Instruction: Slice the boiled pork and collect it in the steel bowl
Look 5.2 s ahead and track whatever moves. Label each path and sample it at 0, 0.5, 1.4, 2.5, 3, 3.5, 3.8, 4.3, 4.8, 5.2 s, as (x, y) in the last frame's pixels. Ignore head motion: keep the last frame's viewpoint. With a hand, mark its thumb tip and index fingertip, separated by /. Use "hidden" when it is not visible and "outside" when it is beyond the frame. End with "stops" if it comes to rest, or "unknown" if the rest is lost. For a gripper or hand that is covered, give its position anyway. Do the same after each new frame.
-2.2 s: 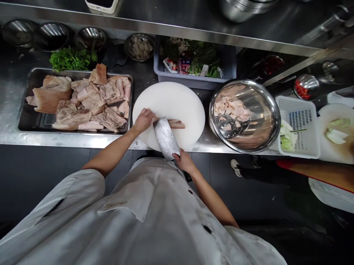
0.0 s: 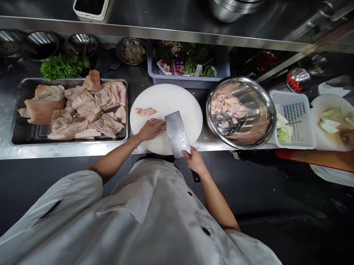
steel cleaver: (178, 135) (175, 132) (170, 135) (182, 138) (173, 128) (170, 128) (185, 151) (184, 140) (178, 135) (182, 147)
narrow strip of boiled pork: (165, 126) (166, 129) (177, 126) (168, 128) (180, 126) (179, 126) (173, 127) (169, 129) (169, 128) (175, 125)
left hand: (160, 130)/(163, 125) (161, 134)/(164, 133) (161, 132)/(163, 132) (164, 132)/(167, 131) (165, 132)/(166, 131) (165, 133)/(166, 132) (156, 120)/(158, 120) (167, 131)/(169, 131) (167, 131)/(168, 131) (161, 125)/(163, 125)
right hand: (183, 152)/(185, 154) (182, 149)/(184, 150) (178, 149)/(179, 151) (187, 150)/(189, 151) (180, 145)/(182, 146) (176, 143)/(178, 145) (197, 165)/(199, 167) (190, 153)/(192, 152) (184, 149)/(187, 150) (192, 161)/(194, 162)

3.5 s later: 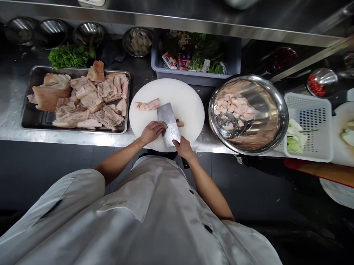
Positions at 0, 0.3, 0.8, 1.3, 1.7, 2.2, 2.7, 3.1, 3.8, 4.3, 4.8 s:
steel cleaver: (169, 125) (182, 150) (182, 138) (176, 132) (180, 145) (181, 128) (178, 131) (174, 127) (183, 128) (183, 136) (187, 148)
narrow strip of boiled pork: (179, 124) (173, 124) (168, 125) (169, 124) (174, 122) (171, 124) (170, 125) (182, 123) (172, 124) (171, 125) (176, 122)
left hand: (163, 129)/(165, 128) (155, 116)/(158, 115) (166, 128)/(168, 127) (165, 127)/(167, 128) (160, 121)/(162, 121) (167, 128)/(170, 128) (168, 127)/(170, 128) (167, 125)/(169, 125) (170, 126)/(172, 126) (170, 126)/(172, 127) (161, 115)/(164, 113)
right hand: (173, 141)/(175, 142) (193, 166)/(194, 167) (187, 152)/(189, 152) (182, 147)/(184, 149) (188, 160)/(190, 162) (186, 146)/(189, 147) (184, 146)/(186, 147) (179, 142)/(182, 143) (190, 146)/(192, 147) (187, 148)/(190, 150) (196, 163)/(198, 164)

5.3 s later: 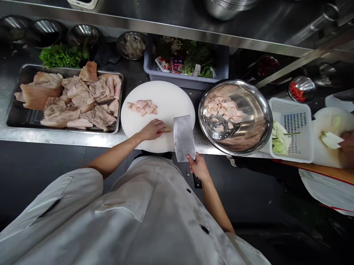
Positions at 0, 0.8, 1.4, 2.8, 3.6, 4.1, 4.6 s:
steel cleaver: (184, 138) (169, 132) (174, 151) (169, 139) (178, 142) (173, 134) (183, 157)
left hand: (161, 133)/(167, 128) (159, 131)/(161, 131) (153, 120)/(155, 120) (158, 126)/(160, 126) (163, 131)/(165, 131) (163, 131)/(165, 132) (155, 115)/(157, 115)
right hand: (185, 155)/(189, 158) (175, 150)/(177, 151) (182, 167)/(184, 169) (175, 153)/(176, 155) (183, 155)/(185, 155) (177, 149)/(180, 149) (192, 171)/(193, 173)

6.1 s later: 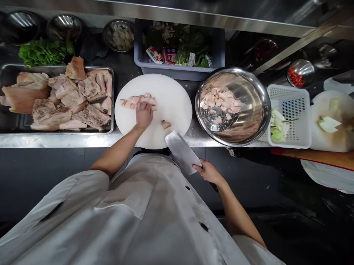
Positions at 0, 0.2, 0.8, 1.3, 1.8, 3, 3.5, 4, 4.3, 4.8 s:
steel cleaver: (183, 152) (188, 146) (175, 136) (172, 129) (170, 125) (184, 149) (179, 137) (179, 135) (179, 137) (176, 135)
left hand: (153, 111)/(155, 110) (165, 126)/(167, 122) (157, 128)/(161, 127) (158, 128)/(162, 127) (158, 128)/(162, 128) (158, 123)/(160, 122) (163, 127)/(166, 126) stops
right hand: (192, 165)/(195, 167) (194, 161)/(198, 164) (180, 152)/(180, 153) (177, 147)/(179, 148) (177, 146)/(179, 146) (191, 164)/(195, 166) (183, 153)/(187, 156) (182, 151)/(184, 153) (182, 152)/(183, 154) (178, 148)/(180, 151)

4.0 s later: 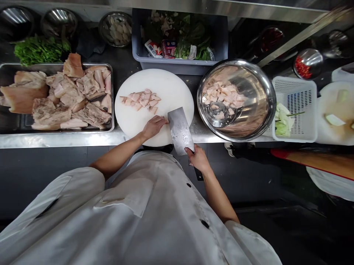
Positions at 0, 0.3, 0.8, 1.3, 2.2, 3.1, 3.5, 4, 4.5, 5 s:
steel cleaver: (181, 132) (181, 133) (178, 131) (172, 121) (181, 134) (178, 140) (177, 143) (164, 110) (144, 115) (214, 127)
bunch of thin pork slices: (141, 100) (141, 100) (141, 100) (141, 100) (141, 100) (141, 100) (141, 100) (147, 100) (143, 93) (227, 93)
left hand: (164, 122)/(168, 124) (164, 123)/(168, 124) (165, 122)/(168, 124) (165, 124)/(167, 124) (165, 122)/(168, 123) (166, 122)/(168, 124) (165, 116)/(166, 118) (136, 101)/(131, 92) (149, 104)/(145, 95) (229, 96)/(232, 85)
right hand: (185, 147)/(187, 149) (184, 149)/(186, 150) (180, 145)/(182, 147) (176, 140)/(178, 143) (184, 151)/(187, 153) unknown

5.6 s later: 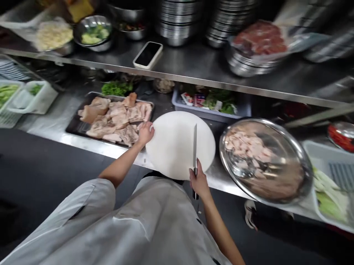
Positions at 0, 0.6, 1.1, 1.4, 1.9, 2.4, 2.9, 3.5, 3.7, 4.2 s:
steel cleaver: (195, 149) (199, 142) (201, 144) (199, 143) (197, 151) (192, 158) (194, 158) (183, 156) (178, 155) (174, 149)
pork chunk with brown skin: (130, 99) (130, 99) (134, 99) (140, 103) (178, 151) (178, 147) (167, 144) (170, 146) stops
left hand: (152, 128)/(153, 126) (129, 122)/(121, 115) (137, 104)/(134, 101) (139, 109)/(138, 105) (178, 155)/(174, 151) (172, 153)/(175, 145) (168, 145)/(168, 138) (170, 150)/(173, 144) (172, 150)/(174, 149) (172, 150)/(171, 149)
right hand: (190, 169)/(194, 158) (189, 162)/(193, 164) (193, 165)/(198, 166) (191, 165)/(196, 165) (197, 178)/(198, 175) (194, 188)/(194, 180) (194, 186)/(194, 180) (187, 183)/(187, 178) (184, 189)/(184, 181) (179, 179)/(179, 171)

